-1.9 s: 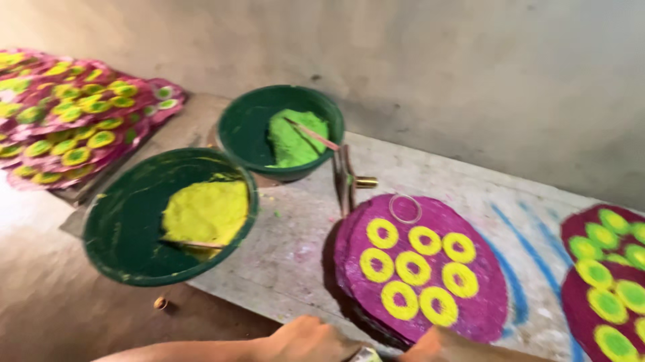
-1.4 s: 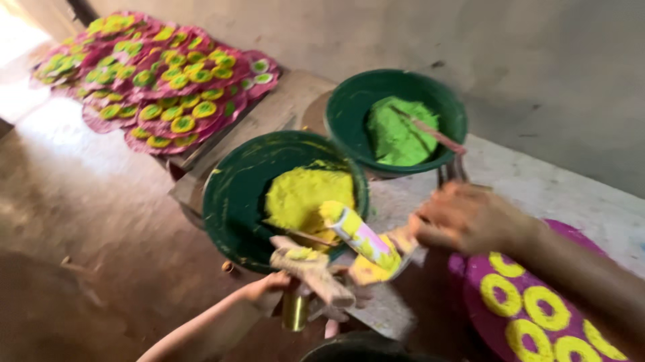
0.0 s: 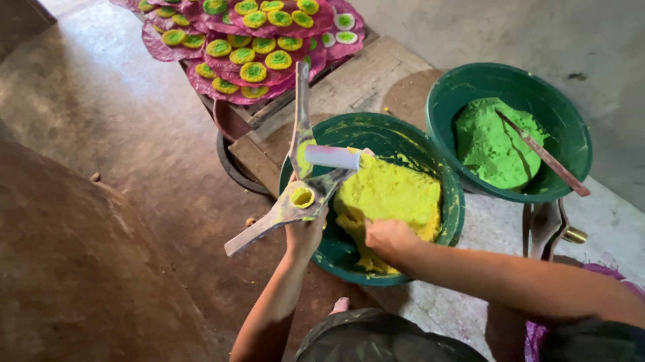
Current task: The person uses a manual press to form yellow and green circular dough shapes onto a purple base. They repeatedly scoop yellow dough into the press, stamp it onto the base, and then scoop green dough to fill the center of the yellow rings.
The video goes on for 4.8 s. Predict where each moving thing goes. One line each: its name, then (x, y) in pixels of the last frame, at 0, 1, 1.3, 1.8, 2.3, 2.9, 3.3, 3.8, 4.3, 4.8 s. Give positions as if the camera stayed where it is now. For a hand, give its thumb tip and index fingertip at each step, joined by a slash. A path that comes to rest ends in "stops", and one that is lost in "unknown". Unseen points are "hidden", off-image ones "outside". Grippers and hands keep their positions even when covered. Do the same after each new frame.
wooden dough press with brass nozzle and yellow residue: (302, 186) (366, 201) (340, 198) (327, 178) (317, 140) (588, 341) outside outside outside outside
flat wooden stick with yellow residue: (358, 221) (403, 208) (406, 222) (416, 208) (390, 238) (373, 230) stops
stack of round purple sheets with yellow dough rings: (595, 297) (595, 297) (595, 297) (595, 297) (595, 297) (595, 297) (595, 297) (574, 346) (558, 344) (576, 360)
left hand: (325, 201)/(309, 174) (382, 220)/(384, 178) (354, 215)/(355, 184) (349, 195)/(340, 162) (324, 161)/(324, 139) (517, 343)/(536, 311) outside (609, 306)/(608, 282) (500, 299)/(497, 291) (508, 354)/(504, 332)
right hand: (380, 239)/(370, 221) (429, 219)/(421, 212) (465, 247)/(452, 233) (458, 240)/(448, 220) (409, 257)/(395, 237) outside outside outside outside outside

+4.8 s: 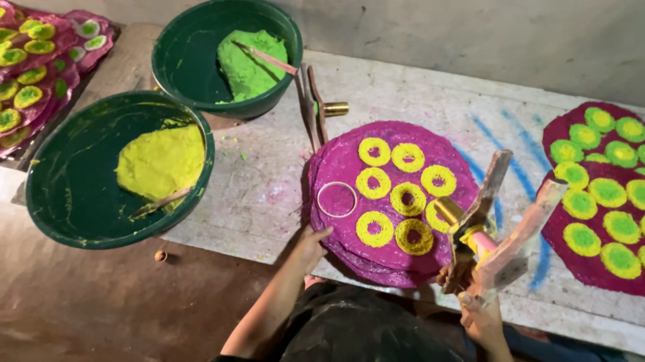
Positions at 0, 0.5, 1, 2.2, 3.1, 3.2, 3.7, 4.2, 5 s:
wooden dough press with brass nozzle and yellow residue: (484, 244) (507, 257) (511, 250) (385, 195) (361, 188) (354, 189) (431, 205) (473, 211) (476, 215)
thin pale ring: (337, 199) (337, 199) (337, 199) (337, 199) (337, 199) (337, 199) (337, 199) (346, 205) (348, 208)
stack of round purple sheets with yellow dough rings: (395, 201) (396, 210) (397, 204) (383, 183) stops
left hand: (332, 228)/(331, 215) (341, 247)/(348, 237) (340, 239)/(307, 192) (302, 154)/(308, 136) (283, 138)/(300, 138) (275, 137)/(294, 139) (342, 178)/(354, 165) (337, 235)/(351, 231) (329, 212)/(338, 205)
right hand: (465, 294)/(472, 284) (477, 306)/(476, 274) (477, 298)/(478, 263) (412, 192)/(408, 228) (384, 192)/(394, 217) (378, 194)/(387, 220) (466, 208)/(454, 237) (504, 231)/(460, 208) (507, 245)/(461, 220)

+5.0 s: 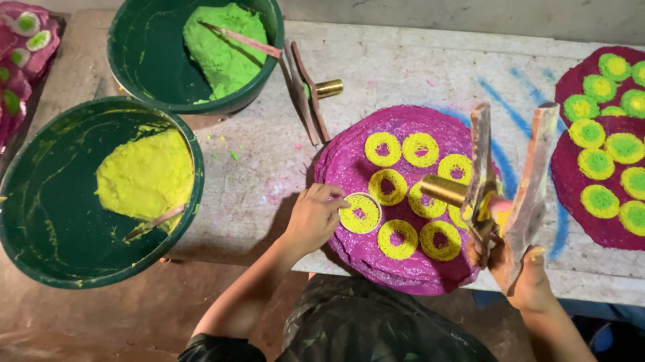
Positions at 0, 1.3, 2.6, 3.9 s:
wooden dough press with brass nozzle and yellow residue: (499, 201) (385, 168) (380, 156) (392, 59)
thin pale ring: (359, 213) (343, 171) (343, 171) (280, 207)
left hand: (337, 216)/(346, 207) (281, 114)/(311, 112) (299, 120)/(329, 114) (298, 220)/(263, 179)
right hand: (546, 251)/(485, 214) (416, 169)/(424, 214) (418, 156)/(423, 177) (312, 119)/(338, 94)

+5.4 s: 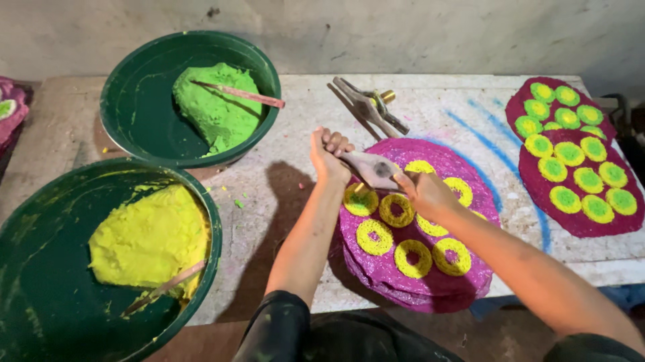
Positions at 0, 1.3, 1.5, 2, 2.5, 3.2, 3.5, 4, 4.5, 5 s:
wooden dough press with brass nozzle and green residue: (373, 171) (437, 330) (421, 344) outside outside (5, 340) (14, 328) (15, 328) (10, 329) (22, 330)
reddish wooden stick with green residue: (240, 94) (240, 94) (240, 94) (240, 94) (240, 94) (227, 89) (217, 103) (237, 117) (242, 131) (236, 137)
left hand: (320, 127)/(327, 142) (408, 354)/(423, 320) (388, 341)/(391, 330) (177, 354)/(214, 323) (48, 356)/(24, 356) (64, 324)/(45, 324) (65, 315)/(41, 312) (61, 315)/(41, 313) (61, 314)/(47, 314) (66, 319)/(45, 320)
right hand: (396, 174)/(404, 189) (467, 336)/(461, 298) (452, 342)/(460, 317) (243, 208)/(223, 216) (144, 198)/(126, 181) (259, 100)/(256, 92) (254, 98)/(241, 99) (256, 116)/(242, 118) (261, 131)/(244, 134) (257, 130)/(241, 136)

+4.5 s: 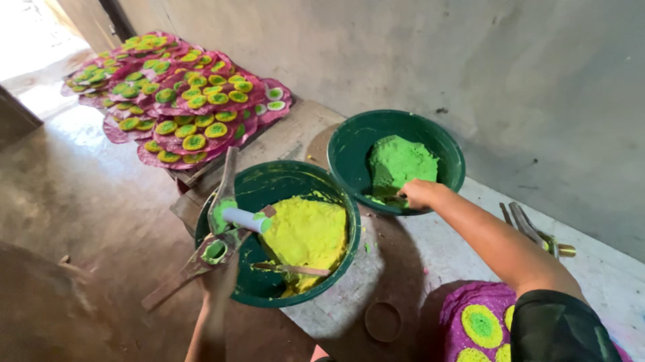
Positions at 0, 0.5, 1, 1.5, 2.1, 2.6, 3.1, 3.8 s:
wooden dough press with brass nozzle and green residue: (219, 233) (221, 238) (220, 238) (223, 237) (221, 236) (236, 233) (315, 244) (278, 234)
reddish wooden stick with green residue: (399, 194) (395, 197) (403, 197) (405, 201) (402, 203) (404, 193) (369, 242) (370, 245)
left hand: (236, 242)/(231, 237) (236, 247)/(229, 240) (237, 239)/(230, 233) (243, 241)/(229, 231) (239, 240)/(224, 227) (256, 234)/(237, 218) (337, 257)/(324, 229) (294, 245)/(283, 219)
right hand: (413, 202)/(397, 197) (413, 201)/(397, 197) (422, 202)/(409, 201) (414, 205)/(404, 201) (409, 207)/(400, 203) (426, 197)/(413, 195) (361, 254)/(357, 247) (386, 255)/(365, 244)

